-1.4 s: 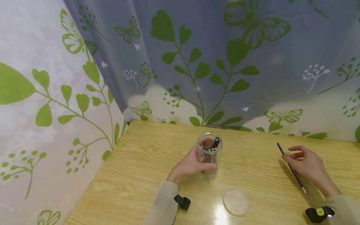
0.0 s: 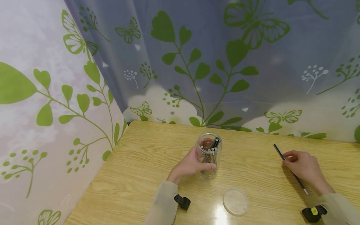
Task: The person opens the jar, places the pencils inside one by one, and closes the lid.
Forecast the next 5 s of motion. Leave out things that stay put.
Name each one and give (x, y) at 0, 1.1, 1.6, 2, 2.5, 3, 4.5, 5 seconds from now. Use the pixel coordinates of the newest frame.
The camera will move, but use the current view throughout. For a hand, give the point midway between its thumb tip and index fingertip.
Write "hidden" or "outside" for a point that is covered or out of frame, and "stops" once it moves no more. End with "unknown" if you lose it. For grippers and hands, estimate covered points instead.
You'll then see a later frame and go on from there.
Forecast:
dark blue pencil: (291, 169) (290, 157) (288, 150) (288, 143) (288, 133) (287, 127) (248, 118) (237, 118)
right hand: (278, 155) (283, 143) (285, 139) (287, 135) (288, 127) (289, 121) (252, 113) (241, 112)

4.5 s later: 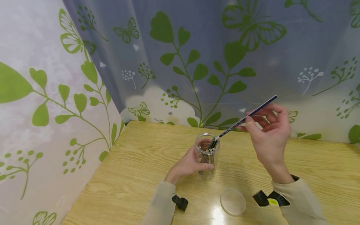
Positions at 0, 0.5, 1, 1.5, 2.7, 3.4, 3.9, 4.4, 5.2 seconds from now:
dark blue pencil: (246, 118) (234, 119) (230, 121) (227, 123) (213, 138) (209, 146) (209, 152) (208, 156) hidden
right hand: (250, 114) (239, 113) (236, 114) (233, 116) (221, 124) (216, 131) (214, 136) (214, 136) (218, 140)

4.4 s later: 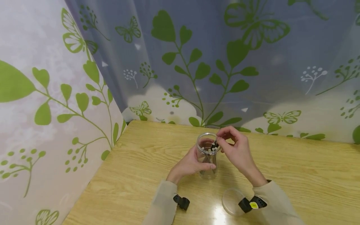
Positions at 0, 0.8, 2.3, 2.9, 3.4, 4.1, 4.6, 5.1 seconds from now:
round translucent plastic jar lid: (235, 202) (235, 202) (235, 202) (235, 203) (234, 202) (241, 184) (246, 171) (246, 160)
right hand: (215, 135) (220, 140) (233, 189) (231, 200) (231, 201) (237, 184) (242, 171) (243, 162)

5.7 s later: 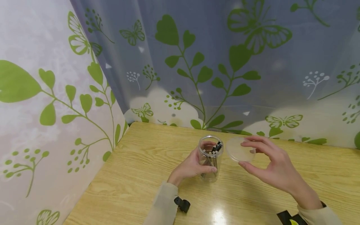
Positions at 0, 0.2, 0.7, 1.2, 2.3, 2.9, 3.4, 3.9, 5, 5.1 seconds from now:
round translucent plastic jar lid: (241, 149) (236, 147) (220, 144) (213, 143) stops
right hand: (239, 153) (235, 151) (221, 147) (214, 146) stops

